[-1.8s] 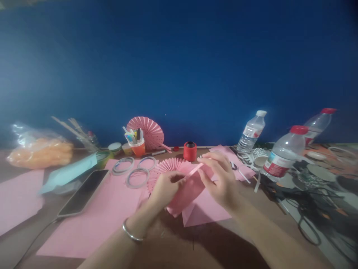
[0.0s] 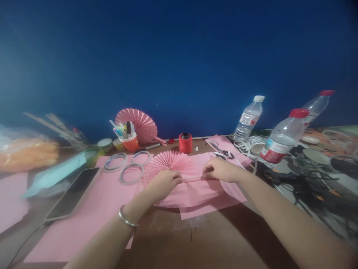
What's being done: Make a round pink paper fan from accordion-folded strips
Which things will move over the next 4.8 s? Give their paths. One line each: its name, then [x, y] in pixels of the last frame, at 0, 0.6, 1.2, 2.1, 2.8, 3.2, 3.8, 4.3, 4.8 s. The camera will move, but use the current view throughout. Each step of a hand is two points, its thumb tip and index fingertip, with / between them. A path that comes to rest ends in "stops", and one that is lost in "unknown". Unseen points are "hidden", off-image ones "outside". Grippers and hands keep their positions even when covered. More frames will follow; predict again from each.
creased pink paper strip: [190, 191] [192, 181] [192, 188] stops
left hand: [181, 177]/[180, 184] [169, 169]/[166, 177] [180, 182]/[183, 181] [175, 199]/[177, 203] [173, 200]/[181, 203] [177, 192]/[180, 199] [180, 195]/[185, 196] [181, 194]/[187, 192] [179, 195]/[182, 197]
right hand: [203, 178]/[205, 180] [213, 167]/[215, 169] [204, 175]/[206, 177] [207, 194]/[202, 196] [206, 194]/[203, 197] [205, 193]/[204, 195] [201, 188]/[200, 190] [202, 192]/[199, 192] [206, 194]/[204, 195]

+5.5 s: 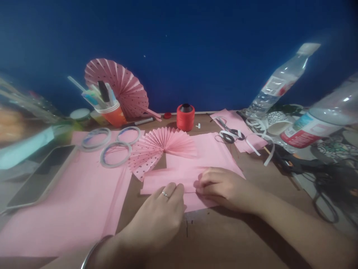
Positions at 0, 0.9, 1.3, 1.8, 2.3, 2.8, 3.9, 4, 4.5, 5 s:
creased pink paper strip: [182, 181] [184, 179] [186, 177] [187, 177] [188, 177] [187, 177] [183, 175] stops
left hand: [178, 205]/[183, 197] [174, 215]/[191, 196] [177, 205]/[194, 190] [181, 205]/[193, 188] [179, 205]/[193, 189] [179, 206]/[193, 189] [179, 205]/[191, 188] stops
right hand: [204, 195]/[198, 196] [227, 187]/[230, 197] [207, 192]/[203, 194] [217, 184]/[211, 189] [221, 189]/[220, 196] [212, 188]/[217, 189] [218, 179]/[214, 185] [215, 180]/[213, 184] [210, 174]/[215, 182] [211, 177]/[218, 179]

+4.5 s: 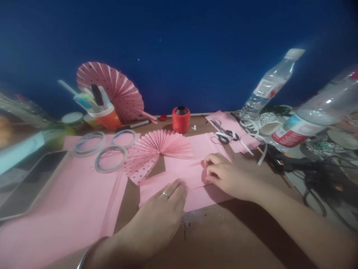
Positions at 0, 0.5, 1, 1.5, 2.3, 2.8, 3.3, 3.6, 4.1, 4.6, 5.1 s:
creased pink paper strip: [178, 178] [178, 178] [179, 178] [179, 178] [181, 174] [177, 178] [179, 178] [180, 178] [190, 178] [188, 179] [187, 179]
left hand: [176, 209]/[189, 190] [175, 208]/[188, 190] [175, 208]/[188, 189] [177, 209]/[188, 190] [188, 214]/[190, 185] [160, 220]/[167, 200] [134, 218]/[141, 210] [160, 193]/[159, 196] [167, 192]/[173, 195] [158, 193]/[159, 195] [160, 193]/[155, 198]
right hand: [207, 176]/[211, 184] [208, 179]/[215, 181] [211, 180]/[219, 181] [207, 182]/[217, 178] [206, 183]/[194, 175] unknown

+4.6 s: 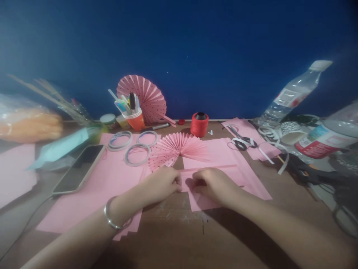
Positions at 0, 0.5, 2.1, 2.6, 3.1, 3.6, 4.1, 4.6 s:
creased pink paper strip: [206, 178] [205, 178] [207, 178] [205, 179] [206, 178] [206, 180] [214, 168] [209, 168]
left hand: [179, 186]/[178, 189] [180, 187]/[175, 191] [172, 196]/[176, 199] [167, 208]/[173, 206] [165, 209]/[176, 194] [197, 192]/[194, 188] [212, 165]/[204, 164] [194, 153]/[202, 160]

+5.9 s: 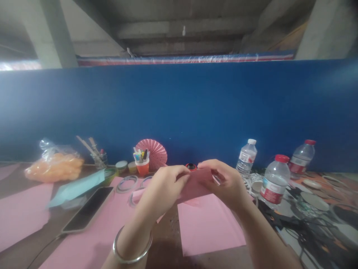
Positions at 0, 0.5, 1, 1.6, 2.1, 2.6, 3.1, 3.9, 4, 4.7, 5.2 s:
creased pink paper strip: [191, 187] [190, 185] [190, 192] [188, 195] [201, 191] [201, 190] [200, 193] [191, 184] [190, 183] [190, 179] [192, 181]
left hand: [187, 175]/[192, 179] [189, 172]/[194, 173] [191, 171]/[195, 177] [182, 160]/[182, 159] [191, 167]/[187, 158] [195, 166]/[192, 162] [196, 167]/[193, 163] [199, 171]/[197, 167] [199, 172]/[197, 166] [192, 163]/[190, 159] [194, 163]/[192, 160]
right hand: [201, 178]/[198, 167] [199, 173]/[198, 172] [199, 170]/[201, 170] [205, 166]/[198, 173] [207, 164]/[206, 166] [211, 162]/[211, 165] [198, 169]/[200, 164] [197, 168]/[200, 169] [198, 167]/[198, 169] [198, 167]/[195, 161] [198, 168]/[192, 163]

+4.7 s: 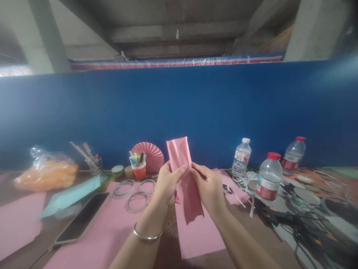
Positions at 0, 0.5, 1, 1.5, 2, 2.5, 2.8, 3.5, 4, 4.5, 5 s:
creased pink paper strip: [185, 181] [187, 183] [185, 182] [183, 182] [181, 184] [172, 174] [172, 176] [177, 181] [166, 173] [168, 175] [166, 174]
left hand: [187, 165]/[185, 161] [189, 165]/[187, 162] [188, 164]/[184, 164] [187, 164]/[184, 163] [186, 167]/[182, 164] [169, 157]/[168, 157] [168, 157]/[166, 158] [182, 165]/[179, 167] [164, 157]/[163, 156] [163, 158]/[162, 159] [154, 158]/[155, 157]
right hand: [193, 169]/[190, 163] [192, 170]/[187, 165] [193, 170]/[185, 163] [189, 172]/[188, 171] [187, 175]/[185, 175] [186, 176]/[183, 167] [186, 183]/[182, 165] [179, 182]/[178, 185] [180, 180]/[178, 182] [185, 182]/[173, 170] [188, 172]/[185, 174]

